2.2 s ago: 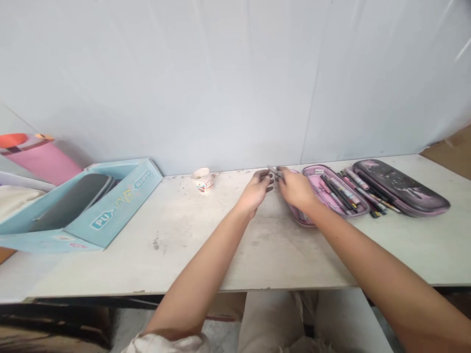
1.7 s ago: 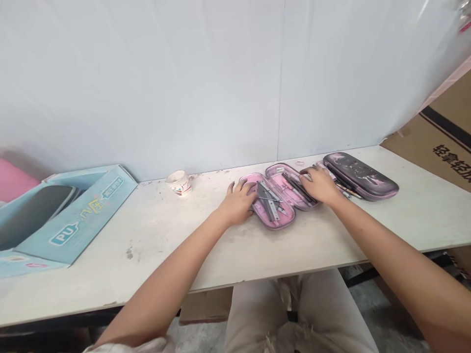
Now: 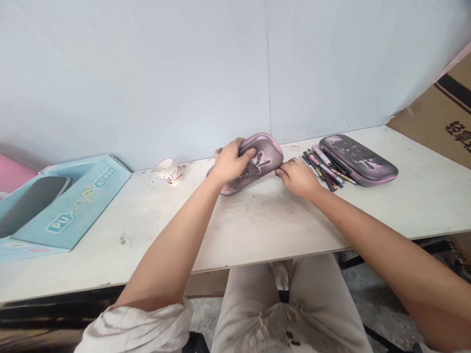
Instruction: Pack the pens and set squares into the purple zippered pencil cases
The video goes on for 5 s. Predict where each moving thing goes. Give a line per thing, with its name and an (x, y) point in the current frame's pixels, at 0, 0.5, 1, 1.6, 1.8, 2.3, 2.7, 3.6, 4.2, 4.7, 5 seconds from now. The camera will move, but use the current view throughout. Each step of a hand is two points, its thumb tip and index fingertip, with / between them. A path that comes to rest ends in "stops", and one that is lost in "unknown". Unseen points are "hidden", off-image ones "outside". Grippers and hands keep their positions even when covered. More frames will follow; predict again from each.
purple zippered pencil case: (249, 165) (270, 170) (259, 172) (240, 178) (253, 180) (258, 164) (266, 162) (153, 226) (138, 218) (118, 214) (118, 214)
purple zippered pencil case: (358, 159) (358, 159) (358, 159) (358, 159) (358, 159) (358, 159) (358, 159) (358, 159) (358, 159) (346, 160) (344, 158)
bunch of pens and set squares: (326, 169) (326, 169) (326, 169) (326, 169) (326, 169) (326, 169) (326, 169) (326, 169) (326, 169) (326, 169) (319, 161)
left hand: (252, 150)/(250, 145) (301, 171)/(291, 158) (275, 162)/(277, 169) (247, 159)/(252, 165) (216, 165)/(227, 170) unknown
right hand: (277, 170)/(277, 174) (317, 154)/(310, 165) (276, 157)/(278, 150) (251, 168)/(259, 164) (272, 162)/(276, 162) (254, 142)/(259, 114) (276, 143)/(282, 116) (153, 231)/(155, 233) (155, 208)/(157, 200) (320, 138)/(316, 140) (360, 146)/(358, 142)

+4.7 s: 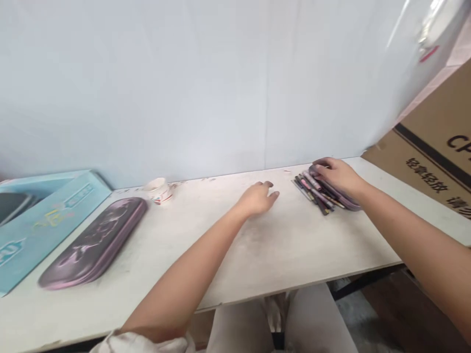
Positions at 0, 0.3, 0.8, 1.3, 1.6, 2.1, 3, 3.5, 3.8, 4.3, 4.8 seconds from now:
purple zippered pencil case: (336, 186) (332, 184) (296, 184) (275, 179) (268, 160) (265, 168) (337, 160) (382, 157) (368, 156) (304, 148) (279, 159)
bunch of pens and set squares: (315, 193) (313, 186) (282, 192) (258, 205) stops
left hand: (279, 193)/(272, 187) (340, 188)/(321, 179) (297, 180)/(285, 177) (266, 172)/(265, 166) (275, 156)/(262, 146) (282, 175)/(288, 159) (369, 170)/(374, 153) (420, 176)/(434, 153) (409, 174)/(425, 154) (342, 160)/(352, 150) (285, 165)/(287, 148)
right hand: (315, 166)/(311, 168) (347, 175)/(345, 171) (309, 179)/(309, 174) (282, 182)/(290, 169) (283, 180)/(290, 161) (307, 169)/(313, 163) (433, 162)/(417, 164) outside outside/(455, 163) (374, 158)/(366, 157) (338, 143)/(330, 152)

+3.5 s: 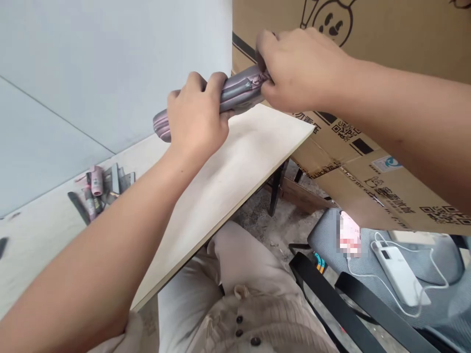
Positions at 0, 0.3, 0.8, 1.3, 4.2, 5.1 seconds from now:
purple zippered pencil case: (217, 100) (201, 104) (40, 129) outside (182, 146) (201, 149)
left hand: (229, 114)/(231, 80) (219, 115)/(224, 84) (107, 131)/(121, 107) (9, 181)/outside (141, 153)/(135, 150) (84, 219)/(86, 218)
right hand: (261, 84)/(263, 66) (262, 90)/(250, 87) (169, 109)/(167, 110) (57, 104)/(98, 121) (212, 130)/(209, 123) (91, 204)/(104, 196)

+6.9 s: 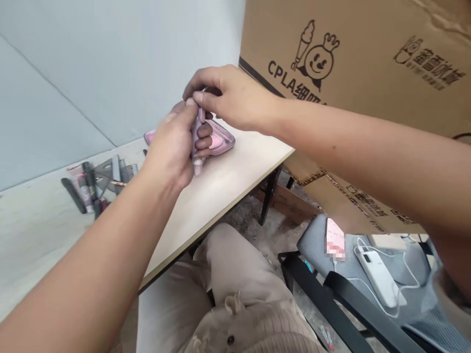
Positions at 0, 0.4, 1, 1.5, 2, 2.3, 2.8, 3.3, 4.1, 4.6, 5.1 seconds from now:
pale pink highlighter: (199, 142) (67, 168) outside outside outside (38, 230) outside outside (36, 228) (18, 228) outside
black pen: (88, 238) (88, 238) (88, 238) (78, 229) (55, 194) (75, 194) (84, 204) hidden hidden hidden hidden
left hand: (200, 99)/(201, 115) (25, 135)/(49, 163) outside outside (13, 243)/(27, 236) (49, 230)/(65, 224) outside outside (46, 226)/(68, 223) (48, 227)/(63, 215) outside/(18, 225)
right hand: (197, 101)/(189, 107) (31, 140)/(13, 146) (26, 243)/(34, 236) (90, 253)/(97, 254) (48, 183)/(55, 178) (68, 183)/(90, 177) (65, 202)/(69, 193) (23, 267)/(11, 264) (20, 207)/(32, 198) (9, 215)/(21, 206) outside

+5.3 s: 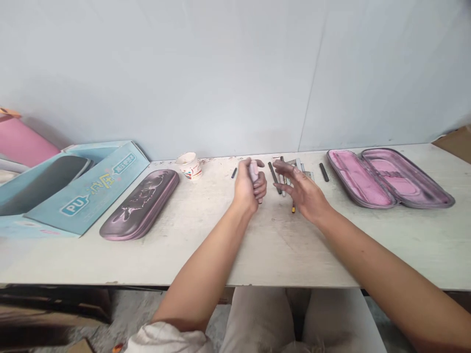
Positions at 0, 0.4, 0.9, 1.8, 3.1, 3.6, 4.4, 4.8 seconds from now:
purple zippered pencil case: (389, 178) (389, 178) (389, 178) (371, 171) (392, 183) (381, 175) (377, 177) (390, 180)
pale pink highlighter: (255, 179) (239, 181) (285, 172) (412, 165) (411, 175) stops
black pen: hidden hidden hidden hidden (306, 170) (396, 162) (414, 180) (423, 189)
left hand: (251, 158)/(265, 168) (225, 162)/(243, 166) (270, 144)/(288, 153) (401, 176)/(378, 168) (295, 177)/(297, 180) (395, 167)/(393, 163) (346, 172)/(343, 169) (272, 188)/(272, 183)
right hand: (292, 169)/(275, 168) (272, 181)/(261, 196) (303, 173)/(293, 185) (416, 176)/(423, 173) (317, 172)/(320, 170) (408, 173)/(407, 172) (399, 179)/(397, 178) (290, 184)/(290, 184)

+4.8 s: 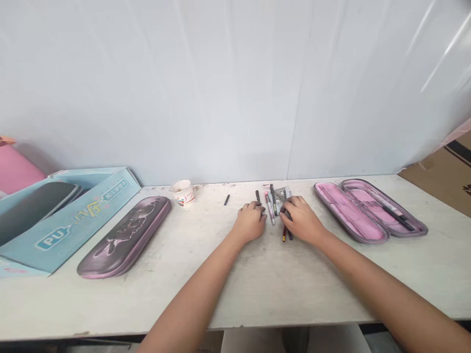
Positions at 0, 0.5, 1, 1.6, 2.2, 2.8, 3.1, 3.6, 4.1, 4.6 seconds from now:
white pen with pink end: (269, 208) (270, 191) (294, 201) (276, 202) (284, 206) (268, 212) (269, 211) (280, 210) (282, 212) (272, 203)
left hand: (266, 216)/(266, 210) (269, 211)/(274, 204) (295, 206)/(295, 212) (273, 198)/(266, 198) (287, 205)/(279, 209) (268, 200)/(261, 202) (278, 205)/(269, 205) (287, 212)/(286, 208) (288, 215)/(289, 211) (281, 209)/(282, 204)
right hand: (282, 212)/(283, 212) (274, 209)/(278, 209) (299, 197)/(299, 186) (295, 207)/(295, 221) (305, 204)/(303, 208) (283, 209)/(284, 206) (294, 234)/(297, 232) (302, 212)/(295, 210) (301, 207)/(295, 209) (277, 200)/(272, 188)

